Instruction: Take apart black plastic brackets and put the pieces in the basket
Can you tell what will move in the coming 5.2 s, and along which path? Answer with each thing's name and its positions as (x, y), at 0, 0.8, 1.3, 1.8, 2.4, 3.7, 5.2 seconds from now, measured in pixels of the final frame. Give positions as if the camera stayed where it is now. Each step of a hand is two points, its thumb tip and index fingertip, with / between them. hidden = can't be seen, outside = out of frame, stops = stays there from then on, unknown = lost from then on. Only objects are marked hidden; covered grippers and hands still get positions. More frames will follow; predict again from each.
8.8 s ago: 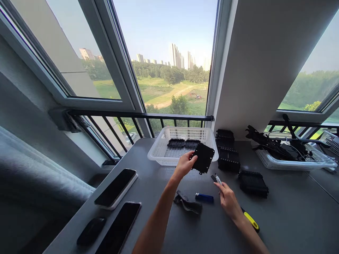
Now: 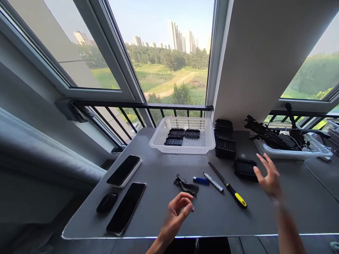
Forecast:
black plastic bracket: (246, 167) (235, 168) (240, 170) (211, 159) (196, 142) (195, 140) (200, 140)
small blue utility knife: (201, 181) (201, 181) (201, 181) (201, 181) (196, 180) (213, 140) (190, 155)
left hand: (193, 205)/(192, 202) (198, 224)/(199, 219) (186, 193)/(188, 186) (199, 162)/(202, 157) (185, 143)/(185, 136) (185, 141)/(184, 138) (188, 146)/(186, 141)
right hand: (254, 171)/(257, 159) (237, 176)/(238, 168) (245, 178)/(243, 173) (219, 168)/(215, 166) (200, 184)/(195, 178) (205, 138)/(205, 139) (191, 149)/(190, 156)

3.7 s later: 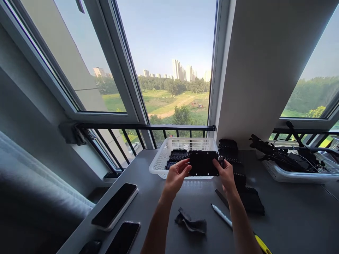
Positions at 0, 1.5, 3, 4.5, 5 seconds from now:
black plastic bracket: (203, 163) (209, 163) (204, 164) (201, 154) (205, 165)
small blue utility knife: (222, 162) (199, 181) (218, 166) (221, 164) (222, 165)
left hand: (193, 165)/(191, 160) (196, 170)/(193, 164) (192, 168)/(191, 163) (195, 164)/(189, 158) (198, 167)/(198, 162)
right hand: (214, 160)/(213, 160) (200, 174)/(199, 183) (222, 165)/(221, 173) (211, 163)/(216, 164) (213, 163)/(216, 166)

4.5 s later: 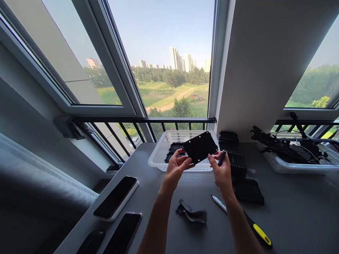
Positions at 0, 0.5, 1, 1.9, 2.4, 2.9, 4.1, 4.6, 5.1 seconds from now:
black plastic bracket: (200, 147) (204, 159) (200, 157) (207, 157) (205, 157) (195, 152) (198, 151) (206, 157) (208, 159)
small blue utility knife: (221, 158) (222, 159) (217, 162) (207, 169) (207, 168) (210, 162) (212, 166) (197, 175) (201, 174)
left hand: (193, 158)/(188, 152) (197, 160)/(197, 156) (195, 162)/(195, 159) (196, 166)/(200, 162) (196, 165)/(199, 160) (192, 158)/(189, 154) (191, 156)/(187, 155) (197, 163)/(192, 160) (196, 163)/(195, 162)

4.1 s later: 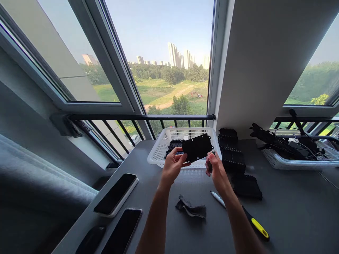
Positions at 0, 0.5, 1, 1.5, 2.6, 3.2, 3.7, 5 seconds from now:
black plastic bracket: (197, 148) (205, 154) (207, 156) (203, 154) (201, 149) (203, 152) (200, 154) (205, 153)
small blue utility knife: (211, 162) (196, 172) (200, 171) (212, 162) (208, 166) (219, 156) hidden (205, 165)
left hand: (190, 153)/(186, 152) (196, 160)/(192, 157) (195, 159)/(194, 159) (192, 157)/(190, 156) (193, 155)/(190, 152) (195, 153)/(193, 151) (195, 158)/(194, 155) (195, 160)/(197, 156)
right hand: (210, 155)/(207, 161) (198, 162)/(196, 172) (201, 162)/(200, 169) (215, 155)/(215, 162) (204, 157)/(207, 164) (209, 154)/(213, 156) unknown

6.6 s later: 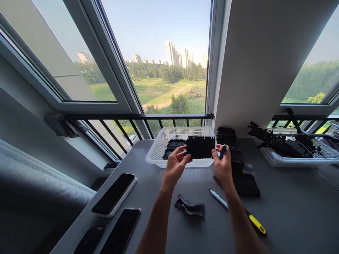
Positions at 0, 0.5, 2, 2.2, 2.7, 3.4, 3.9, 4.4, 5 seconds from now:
black plastic bracket: (201, 147) (201, 144) (199, 145) (201, 145) (195, 143) (197, 144) (203, 174) (211, 169) (199, 161)
small blue utility knife: (222, 152) (199, 167) (209, 162) (211, 162) (209, 162) (199, 198) (201, 208) stops
file with yellow and black handle: (247, 212) (247, 212) (247, 212) (247, 212) (247, 212) (247, 212) (247, 212) (247, 212) (237, 209)
left hand: (193, 154)/(189, 147) (191, 154)/(189, 148) (188, 153)/(186, 147) (189, 154)/(187, 148) (185, 152)/(183, 146) (186, 156)/(182, 149) (195, 174)/(189, 173) (206, 168)/(203, 153) (194, 161)/(190, 150)
right hand: (214, 150)/(218, 152) (200, 159)/(198, 167) (211, 154)/(211, 161) (212, 154)/(211, 161) (210, 152)/(204, 158) (200, 200)/(197, 196) (229, 173)/(215, 175) (227, 175)/(225, 171) (242, 211)/(240, 200)

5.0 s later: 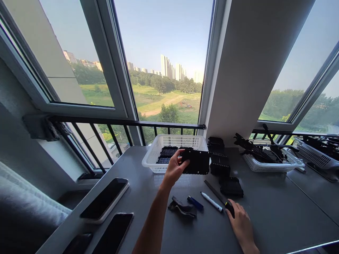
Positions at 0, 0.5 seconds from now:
black plastic bracket: (195, 162) (188, 157)
file with yellow and black handle: (226, 203) (234, 194)
left hand: (192, 160)/(188, 152) (184, 156)/(179, 149)
right hand: (229, 210)/(228, 201) (232, 201)/(228, 200)

